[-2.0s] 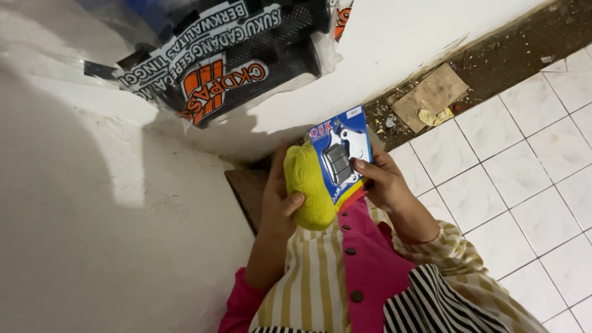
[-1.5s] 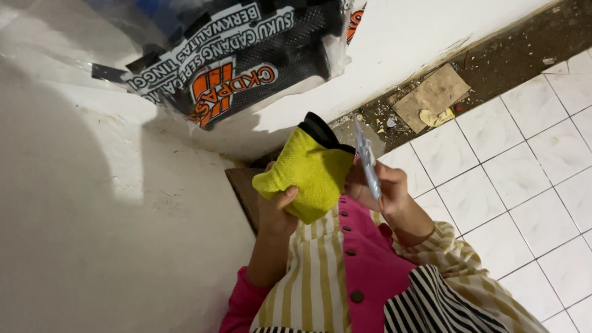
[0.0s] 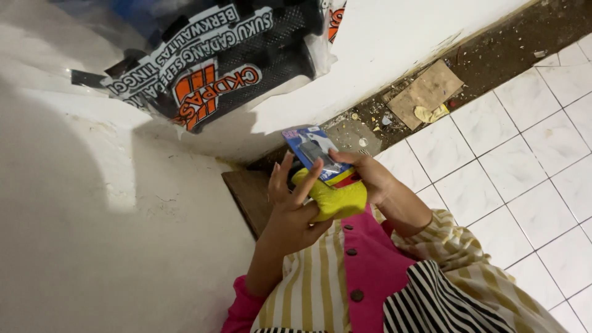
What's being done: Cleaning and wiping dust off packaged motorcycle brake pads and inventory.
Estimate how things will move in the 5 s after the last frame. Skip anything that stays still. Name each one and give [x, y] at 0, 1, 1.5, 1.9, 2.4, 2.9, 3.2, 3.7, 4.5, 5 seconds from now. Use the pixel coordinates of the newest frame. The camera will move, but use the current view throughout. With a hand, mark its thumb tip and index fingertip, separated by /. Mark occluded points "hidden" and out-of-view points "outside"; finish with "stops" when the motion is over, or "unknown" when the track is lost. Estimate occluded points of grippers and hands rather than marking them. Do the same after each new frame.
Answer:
blue brake pad package: [320, 157] [346, 130] [351, 129] [349, 150] [319, 164] [318, 164] [320, 162] [330, 142] [329, 168] [318, 152]
yellow cloth with black trim: [333, 196] [283, 152] [285, 172] [294, 172] [305, 189] [313, 195] [305, 186] [317, 169] [301, 157] [310, 168]
left hand: [342, 213]/[324, 209] [293, 190]/[232, 165] [290, 188]/[296, 184] [284, 178]/[284, 167] [302, 173]/[280, 176] [286, 185]/[278, 168] [285, 176]/[268, 170] [339, 191]/[311, 164] [317, 188]/[304, 152] [318, 187]/[311, 156]
right hand: [334, 154]/[328, 167] [352, 133]/[353, 126] [358, 134]/[357, 127] [348, 169]/[345, 166] [328, 185]/[318, 163] [327, 185]/[319, 174] [326, 183]/[316, 167] [330, 170]/[325, 145] [333, 182]/[316, 168] [342, 155]/[314, 160]

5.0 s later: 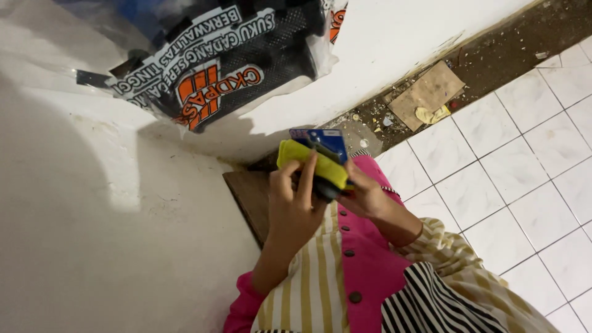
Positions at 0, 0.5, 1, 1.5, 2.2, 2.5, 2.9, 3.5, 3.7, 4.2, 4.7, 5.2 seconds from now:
blue brake pad package: [322, 153] [324, 153] [343, 156] [337, 144] [329, 140] [332, 147] [341, 149] [355, 136] [338, 152] [337, 152] [345, 146] [346, 140]
yellow cloth with black trim: [314, 168] [322, 183] [316, 161] [320, 156] [334, 165] [328, 163] [351, 180] [349, 176] [328, 171] [332, 173] [341, 174] [341, 171]
left hand: [322, 188]/[316, 156] [321, 195]/[313, 158] [290, 177]/[280, 166] [293, 169]/[281, 160] [354, 215]/[327, 164] [356, 189]/[314, 153] [362, 211]/[355, 172] [353, 202]/[346, 169] [338, 197]/[321, 163] [345, 195]/[324, 162] [351, 202]/[334, 167] [349, 199]/[337, 167]
right hand: [346, 156]/[318, 161] [330, 156]/[321, 153] [346, 154]/[331, 156] [353, 157]/[340, 159] [348, 157]/[339, 154] [349, 179]/[327, 164] [336, 171]/[320, 145] [387, 124]/[331, 125] [355, 157]/[323, 173] [359, 158]/[324, 158] [376, 148]/[332, 132] [378, 130]/[330, 119]

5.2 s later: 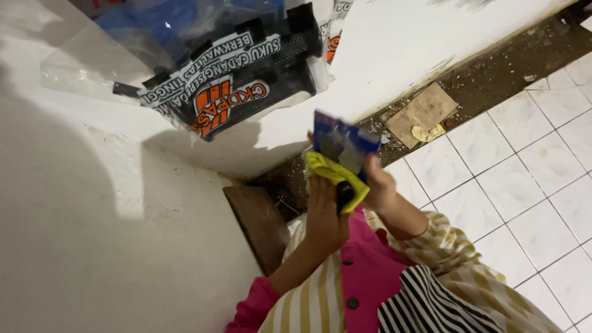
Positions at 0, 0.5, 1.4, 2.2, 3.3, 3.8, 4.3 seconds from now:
blue brake pad package: [343, 150] [339, 164] [324, 159] [326, 152] [343, 153] [342, 174] [356, 161]
yellow cloth with black trim: [339, 180] [316, 172] [324, 184] [349, 185] [344, 185] [278, 166] [279, 180]
left hand: [347, 208]/[335, 176] [329, 190]/[308, 166] [337, 208]/[325, 177] [358, 215]/[353, 176] [352, 212]/[342, 174] [282, 172]/[264, 154] [265, 179]/[263, 166]
right hand: [373, 140]/[329, 131] [369, 154]/[316, 134] [345, 155]/[317, 156] [367, 138]/[330, 121] [380, 133]/[324, 129] [361, 144]/[335, 144] [357, 165]/[338, 142]

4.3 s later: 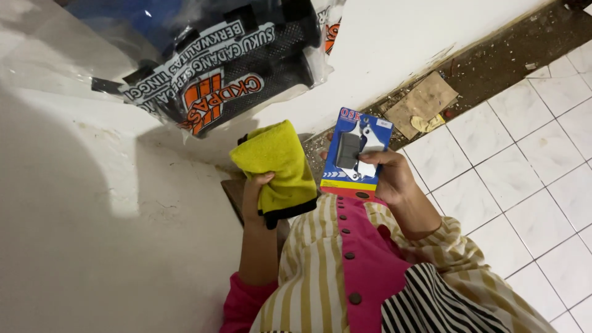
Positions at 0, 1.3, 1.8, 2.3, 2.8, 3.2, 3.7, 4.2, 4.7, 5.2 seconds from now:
blue brake pad package: [356, 154] [340, 158] [339, 155] [335, 180] [335, 171] [329, 184] [328, 181] [335, 172] [326, 157] [325, 155]
yellow cloth with black trim: [278, 172] [321, 175] [312, 178] [317, 180] [313, 184] [293, 179] [290, 171] [298, 176] [332, 187] [335, 188]
left hand: [263, 171]/[262, 158] [333, 190]/[312, 170] [309, 189]/[287, 160] [317, 190]/[296, 171] [314, 190]/[301, 178] [294, 184]/[283, 170] [292, 175]/[277, 171] [297, 179]/[286, 176] [322, 192]/[314, 181] [329, 197]/[320, 183]
right hand: [358, 158]/[338, 133] [349, 162]/[330, 159] [344, 153]/[332, 158] [341, 159]/[309, 180] [344, 129]/[309, 142] [344, 160]/[317, 171] [341, 167]/[314, 177] [346, 133]/[311, 140] [326, 128]/[300, 139] [347, 140]/[313, 122]

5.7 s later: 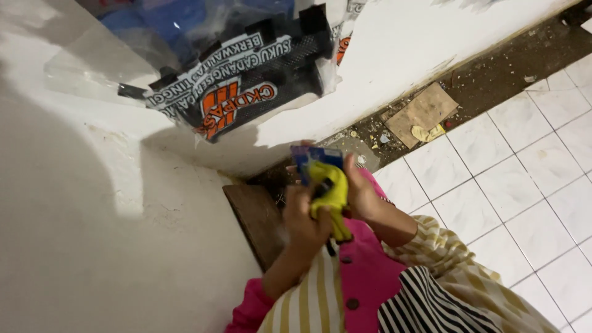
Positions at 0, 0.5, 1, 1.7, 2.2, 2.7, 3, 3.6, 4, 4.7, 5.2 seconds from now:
blue brake pad package: [319, 168] [331, 194] [331, 193] [329, 159] [330, 165] [327, 173] [335, 166] [337, 182] [340, 181] stops
yellow cloth with black trim: [328, 194] [312, 191] [312, 189] [343, 199] [339, 198] [329, 193] [354, 204] [318, 187] [315, 184] [312, 179] [315, 177]
left hand: [327, 206]/[316, 185] [311, 193]/[303, 184] [311, 189]/[303, 185] [339, 202]/[330, 191] [334, 204]/[326, 189] [327, 202]/[318, 188] [349, 212]/[342, 194] [317, 201]/[305, 182] [316, 194]/[304, 184] [312, 189]/[300, 178] [315, 189]/[303, 178]
right hand: [350, 151]/[305, 156] [357, 169]/[302, 175] [354, 162]/[312, 161] [379, 141]/[316, 127] [376, 156]/[332, 151] [340, 168]/[316, 160] [361, 145]/[320, 125] [343, 151]/[307, 160] [351, 155]/[311, 158] [350, 150]/[315, 163] [346, 151]/[314, 161]

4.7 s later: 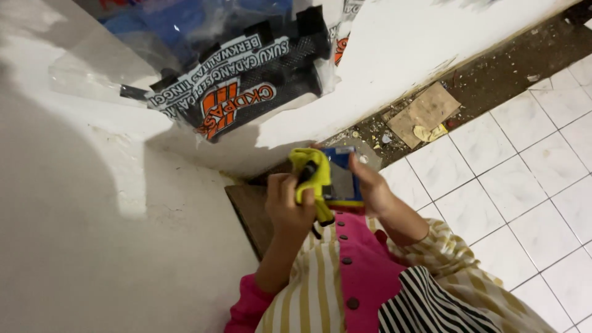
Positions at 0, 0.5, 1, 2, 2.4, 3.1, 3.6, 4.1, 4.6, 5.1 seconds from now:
blue brake pad package: [339, 179] [339, 177] [339, 178] [334, 172] [332, 183] [323, 173] [336, 176] [334, 191] [300, 176] [314, 197]
yellow cloth with black trim: [312, 179] [315, 178] [312, 179] [300, 180] [299, 188] [337, 203] [322, 192] [312, 192] [323, 192] [350, 205]
left hand: [312, 189]/[300, 179] [315, 189]/[303, 178] [312, 190]/[299, 181] [298, 185]/[287, 177] [298, 190]/[279, 180] [332, 209]/[323, 196] [324, 201]/[307, 188] [319, 195]/[302, 179] [326, 198]/[314, 183] [307, 213]/[288, 163]
right hand: [349, 150]/[315, 163] [345, 151]/[313, 161] [343, 152]/[310, 164] [351, 134]/[318, 140] [345, 152]/[311, 158] [343, 155]/[312, 158] [341, 154]/[318, 164] [339, 166]/[322, 190] [323, 205]/[310, 192] [348, 197]/[317, 152]

